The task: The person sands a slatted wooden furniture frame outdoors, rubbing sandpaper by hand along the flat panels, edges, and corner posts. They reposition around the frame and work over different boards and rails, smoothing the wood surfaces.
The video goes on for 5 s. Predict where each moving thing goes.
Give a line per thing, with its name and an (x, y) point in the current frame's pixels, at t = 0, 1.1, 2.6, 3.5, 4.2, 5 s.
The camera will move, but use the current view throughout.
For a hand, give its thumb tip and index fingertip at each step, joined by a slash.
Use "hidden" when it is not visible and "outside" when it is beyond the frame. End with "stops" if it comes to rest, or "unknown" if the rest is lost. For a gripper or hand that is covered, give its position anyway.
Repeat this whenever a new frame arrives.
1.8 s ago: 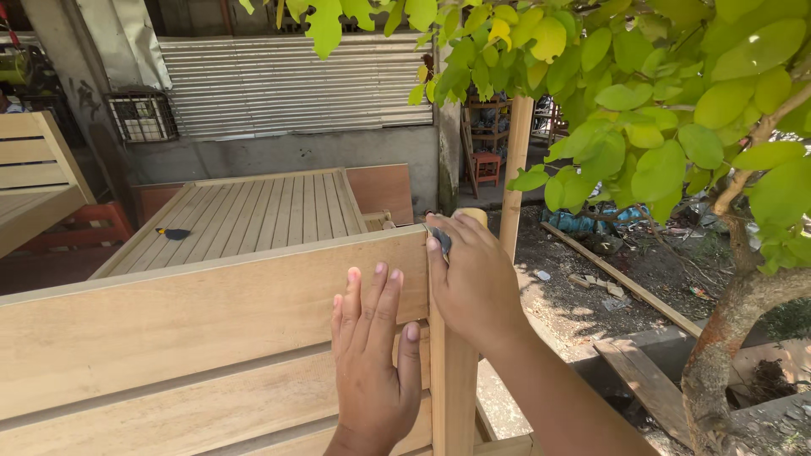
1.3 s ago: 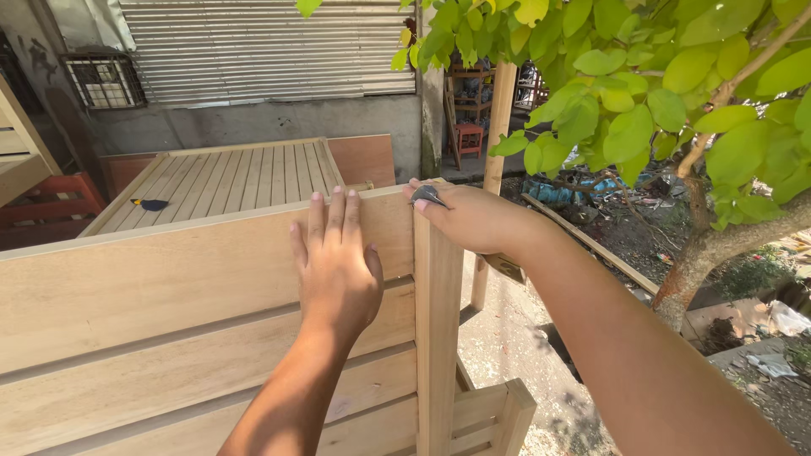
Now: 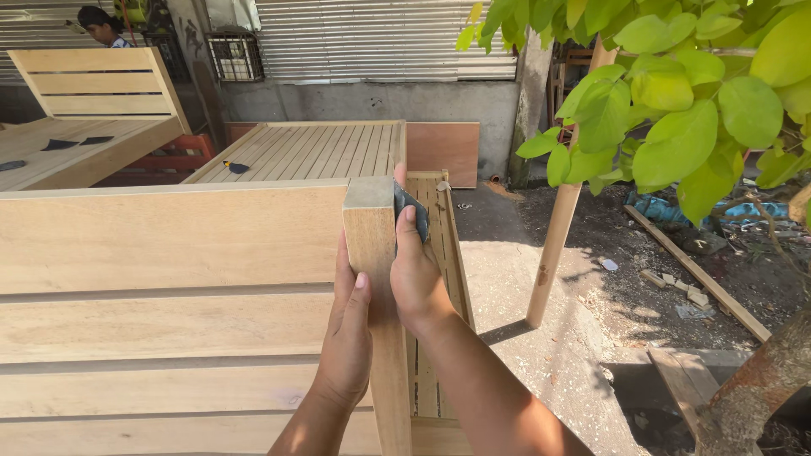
sandpaper sheet, dark grey with tan backing: (412, 213) (414, 323) (443, 344) (393, 330) (390, 359) (235, 337)
left hand: (360, 273)/(346, 234) (365, 377)/(366, 345) (342, 363)/(376, 352) (272, 345)/(295, 323) (249, 378)/(270, 366) (158, 371)/(167, 342)
right hand: (413, 213)/(401, 176) (419, 329)/(404, 309) (429, 352)/(452, 319) (347, 342)/(384, 315) (371, 342)/(415, 331) (215, 312)/(258, 296)

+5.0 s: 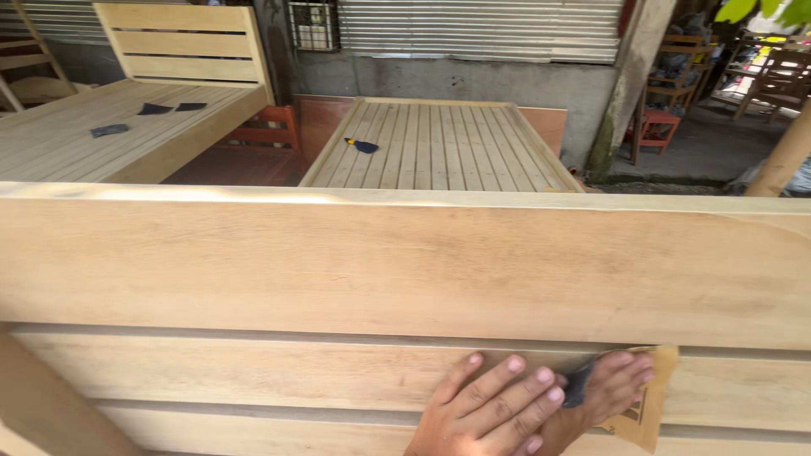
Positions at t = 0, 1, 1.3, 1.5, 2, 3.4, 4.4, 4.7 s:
sandpaper sheet, dark grey with tan backing: (627, 393) (403, 358) (680, 354) (805, 365) (410, 362) (420, 239) (640, 262) outside
left hand: (537, 433)/(548, 395) (362, 385)/(362, 338) (572, 444)/(570, 386) outside/(612, 411) outside (294, 405)/(288, 350) (632, 363)/(628, 273) outside
right hand: (577, 352)/(638, 336) (340, 397)/(331, 353) (598, 381)/(598, 336) (699, 377)/(728, 332) (359, 387)/(327, 357) (337, 260)/(346, 197) (520, 298)/(545, 243) (716, 292)/(779, 233)

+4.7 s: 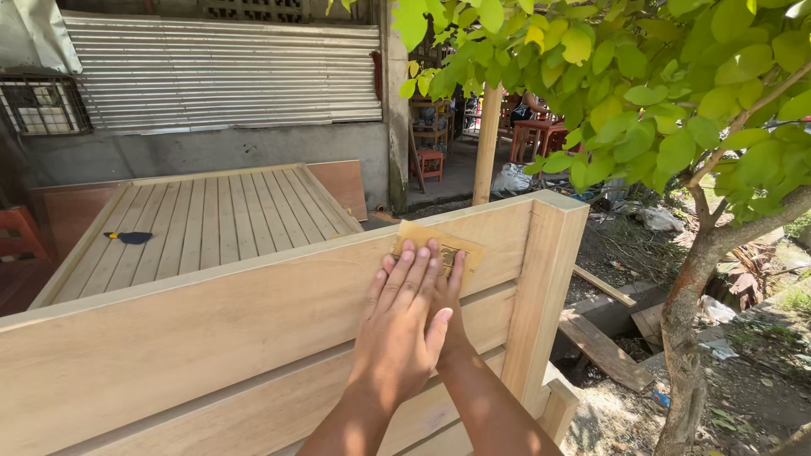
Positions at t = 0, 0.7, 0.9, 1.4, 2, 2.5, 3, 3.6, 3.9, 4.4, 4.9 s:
sandpaper sheet, dark grey with tan backing: (440, 253) (394, 263) (268, 299) outside outside outside outside outside outside outside outside
left hand: (444, 312)/(431, 259) (365, 335)/(357, 283) (196, 411)/(201, 335) unknown
right hand: (378, 291)/(386, 247) (328, 288)/(348, 245) (183, 351)/(191, 293) outside outside outside outside outside outside outside outside

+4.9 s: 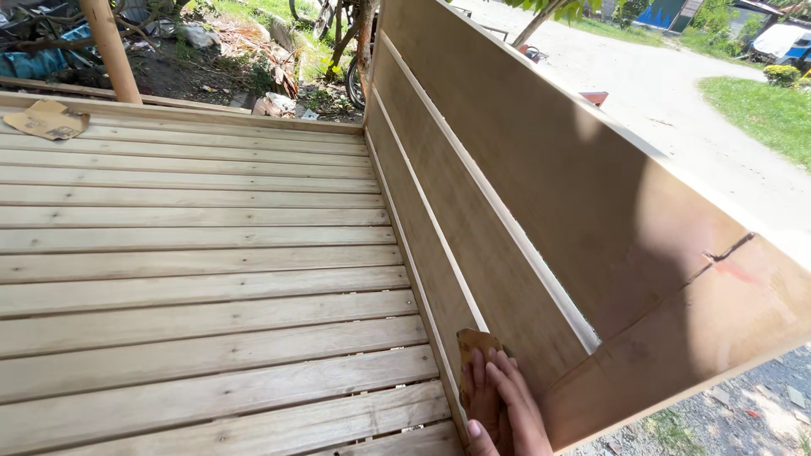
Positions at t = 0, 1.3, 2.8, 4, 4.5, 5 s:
sandpaper sheet, dark grey with tan backing: (479, 361) (415, 215) (318, 323) (537, 273) (508, 164) (491, 125)
left hand: (476, 355)/(479, 327) (432, 225)/(423, 210) (302, 300)/(320, 312) (569, 303)/(549, 248) (533, 171)/(533, 137) (519, 130)/(486, 108)
right hand: (474, 416)/(493, 371) (412, 312)/(458, 274) (344, 310)/(369, 261) (530, 303)/(591, 249) (530, 334)/(600, 267) (536, 309)/(620, 250)

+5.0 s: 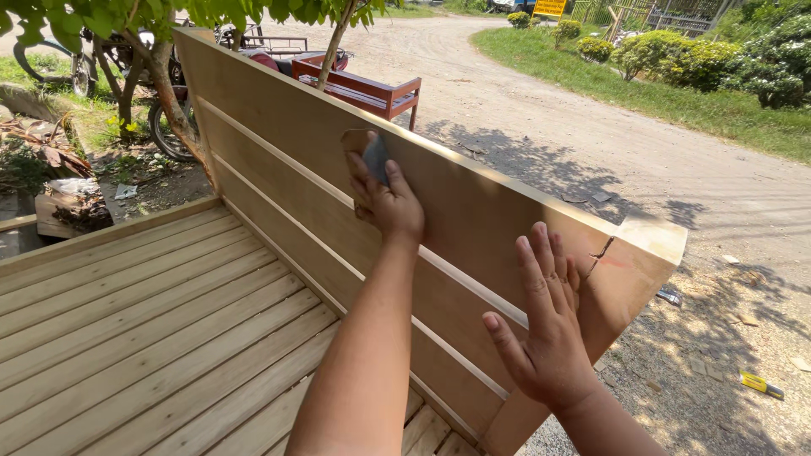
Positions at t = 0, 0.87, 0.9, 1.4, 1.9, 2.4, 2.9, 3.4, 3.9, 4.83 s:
sandpaper sheet, dark grey with tan backing: (365, 162) (326, 131) (334, 135) (389, 161) (305, 122) (300, 104) (350, 140) (279, 103) (248, 87) (294, 117)
left hand: (392, 160)/(352, 148) (356, 135)/(337, 113) (361, 138)/(341, 113) (417, 182)/(418, 152) (326, 126)/(317, 102) (319, 112)/(308, 93) (374, 165)/(374, 133) (294, 103)/(296, 92) (256, 84)/(268, 77) (302, 119)/(311, 110)
right hand: (489, 313)/(525, 241) (455, 293)/(498, 230) (455, 294)/(500, 230) (389, 279)/(413, 220) (383, 209)/(366, 181) (380, 169)/(415, 127) (330, 151)/(378, 101) (321, 142)/(368, 104) (334, 144)/(381, 114) (355, 149)/(388, 120)

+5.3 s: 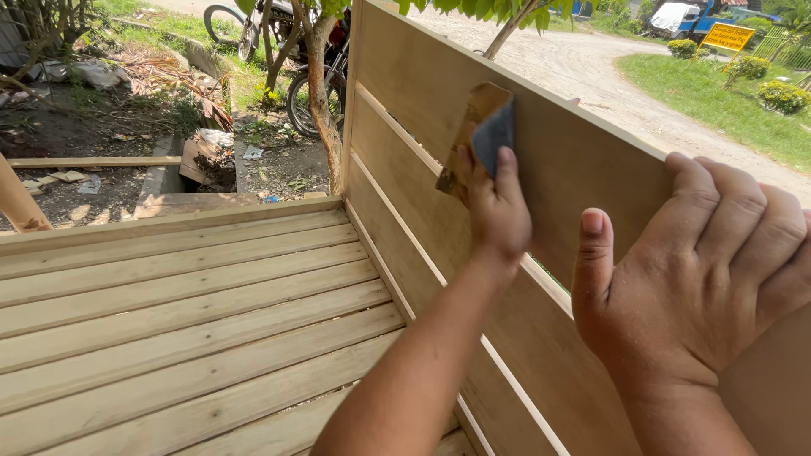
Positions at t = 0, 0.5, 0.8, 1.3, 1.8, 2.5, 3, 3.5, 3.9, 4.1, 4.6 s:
sandpaper sheet, dark grey with tan backing: (479, 137) (473, 94) (535, 145) (556, 204) (420, 175) (447, 227) (481, 269) (530, 330) outside outside outside
left hand: (501, 145)/(491, 130) (499, 105)/(496, 74) (573, 196)/(569, 145) (606, 289)/(596, 231) (434, 179)/(426, 164) (482, 232)/(464, 199) (510, 296)/(494, 260) (566, 351)/(544, 304) outside outside outside
right hand: (609, 240)/(683, 198) (579, 219)/(678, 191) (565, 216)/(671, 179) (545, 221)/(666, 174) (560, 216)/(667, 181) (537, 402)/(583, 334) (525, 392)/(560, 338) outside outside unknown

